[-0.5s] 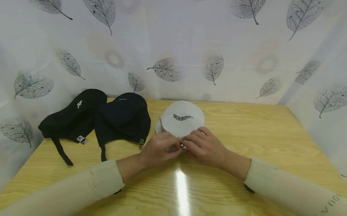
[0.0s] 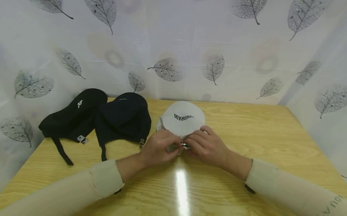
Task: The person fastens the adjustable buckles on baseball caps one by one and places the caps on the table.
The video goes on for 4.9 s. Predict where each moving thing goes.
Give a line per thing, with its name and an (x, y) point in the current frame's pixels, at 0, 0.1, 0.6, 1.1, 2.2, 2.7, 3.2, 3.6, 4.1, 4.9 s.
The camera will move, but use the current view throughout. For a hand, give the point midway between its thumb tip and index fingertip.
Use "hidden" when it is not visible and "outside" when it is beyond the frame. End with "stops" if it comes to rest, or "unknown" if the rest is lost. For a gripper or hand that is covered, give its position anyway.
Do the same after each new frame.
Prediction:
white baseball cap with lettering: (182, 122) (182, 123) (183, 123) (183, 125) (181, 127) (182, 128) (182, 130) (182, 131) (182, 131) (194, 132)
left hand: (180, 147) (180, 147) (176, 144) (168, 144) (177, 146) (174, 150) (176, 150) (177, 151) (180, 161) (146, 134)
right hand: (186, 145) (187, 145) (189, 144) (191, 145) (186, 154) (191, 156) (191, 156) (189, 141) (191, 143) (209, 143)

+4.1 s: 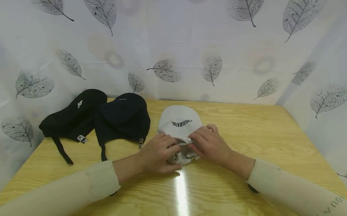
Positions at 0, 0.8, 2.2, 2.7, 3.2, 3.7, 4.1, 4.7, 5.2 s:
white baseball cap with lettering: (181, 130) (192, 131) (247, 126) (268, 125) (270, 125) (275, 127) stops
dark navy baseball cap: (123, 119) (123, 119) (123, 118) (123, 118) (127, 118) (134, 117) (140, 118) (147, 118) (162, 120)
left hand: (179, 160) (146, 133) (116, 141) (116, 141) (122, 140) (132, 140) (139, 141) (149, 142) (163, 144)
right hand: (189, 142) (207, 142) (264, 135) (283, 139) (275, 133) (260, 132) (250, 132) (229, 134) (205, 142)

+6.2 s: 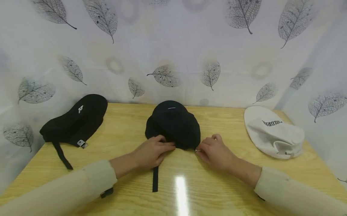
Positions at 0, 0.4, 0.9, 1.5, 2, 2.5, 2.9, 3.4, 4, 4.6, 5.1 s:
left hand: (171, 151) (166, 155) (168, 171) (172, 164) (172, 159) (172, 158) (170, 153) (170, 151) (171, 152) (171, 151) (172, 154)
right hand: (198, 153) (198, 153) (200, 151) (199, 153) (199, 150) (196, 147) (189, 149) (188, 148) (188, 149) (187, 149) (185, 153)

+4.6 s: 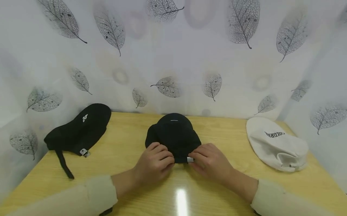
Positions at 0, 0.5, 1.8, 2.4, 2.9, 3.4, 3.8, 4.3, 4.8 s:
left hand: (173, 162) (174, 165) (175, 166) (175, 167) (176, 167) (176, 168) stops
right hand: (189, 159) (187, 163) (187, 164) (186, 166) stops

